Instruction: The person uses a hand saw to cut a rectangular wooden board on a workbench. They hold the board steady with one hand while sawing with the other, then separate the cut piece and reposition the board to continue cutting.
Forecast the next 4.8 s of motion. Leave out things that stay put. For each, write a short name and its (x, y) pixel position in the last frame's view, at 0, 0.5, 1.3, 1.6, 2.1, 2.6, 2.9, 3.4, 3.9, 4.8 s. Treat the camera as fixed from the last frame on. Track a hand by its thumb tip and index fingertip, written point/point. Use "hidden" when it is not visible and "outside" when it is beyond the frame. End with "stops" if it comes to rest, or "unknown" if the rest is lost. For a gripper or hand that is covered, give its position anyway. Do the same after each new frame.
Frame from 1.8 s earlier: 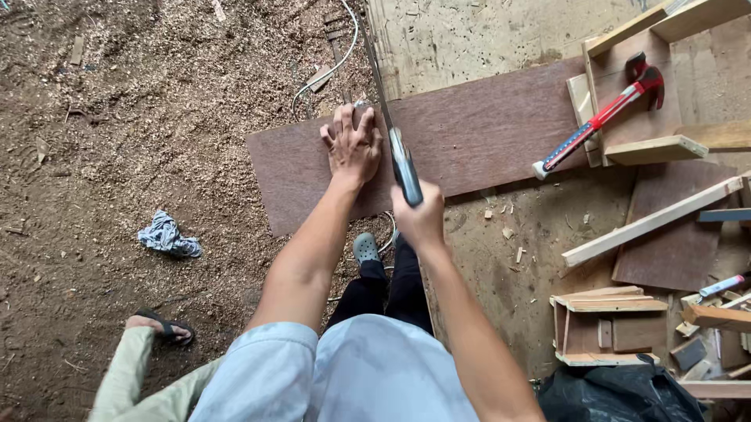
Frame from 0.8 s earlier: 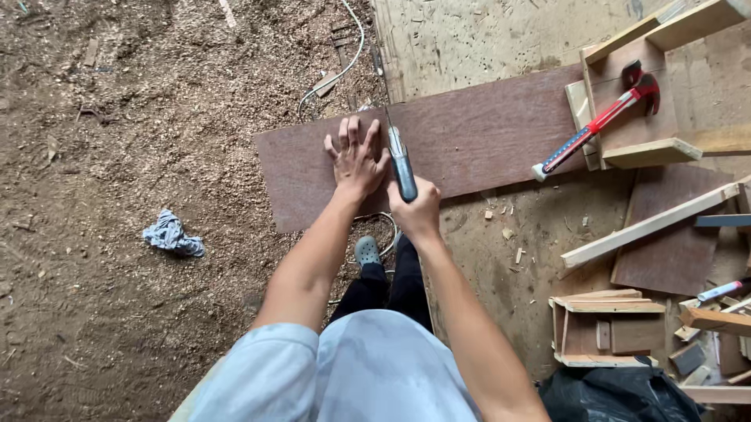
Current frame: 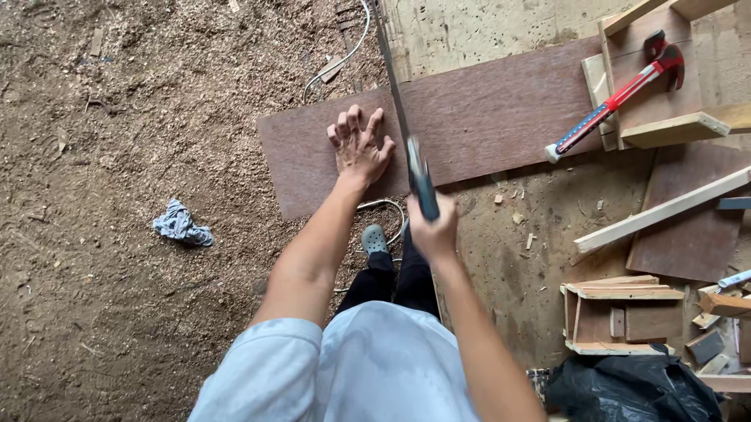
hand saw with dark handle: (408, 135) (410, 140) (414, 148) (429, 214) (419, 190) (408, 129) (422, 187) (420, 185) (411, 139) (424, 200)
right hand: (411, 199)/(415, 213) (415, 202)/(421, 218) (422, 213)/(425, 228) (443, 299)/(446, 314) (432, 276)/(436, 288) (419, 197)/(423, 212) (437, 268)/(446, 284) (435, 269)/(438, 280) (419, 209)/(421, 225) (435, 281)/(438, 292)

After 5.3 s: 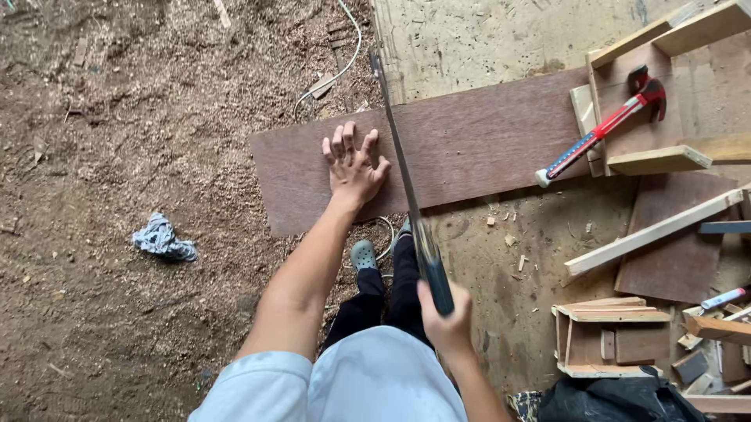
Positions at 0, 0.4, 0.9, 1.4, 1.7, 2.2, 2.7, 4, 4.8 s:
hand saw with dark handle: (411, 197) (400, 136) (422, 227) (407, 168) (414, 216) (406, 193) (393, 122) (414, 212) (415, 227)
right hand: (421, 281)/(429, 300) (410, 201)/(415, 219) (441, 323)/(444, 334) (420, 239)/(422, 247) (432, 308)/(439, 325) (417, 274)/(425, 292) (400, 184)/(407, 195) (427, 296)/(431, 308) (425, 306)/(428, 312)

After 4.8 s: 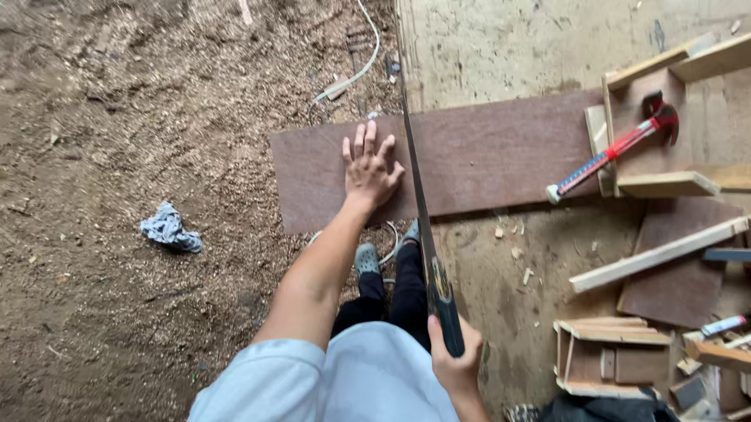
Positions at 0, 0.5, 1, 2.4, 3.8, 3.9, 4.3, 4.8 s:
hand saw with dark handle: (426, 234) (422, 182) (417, 156) (417, 177) (413, 157) (416, 175) (417, 186) (421, 241)
left hand: (397, 166)/(389, 136) (399, 167)/(391, 137) (398, 166)/(386, 135) (398, 159)/(384, 120) stops
right hand: (431, 313)/(434, 318) (426, 253)/(427, 260) (420, 219)/(421, 230) (419, 247)/(421, 257) (411, 224)/(414, 235) (415, 246)/(415, 257) (418, 260)/(420, 271) (420, 317)/(421, 324)

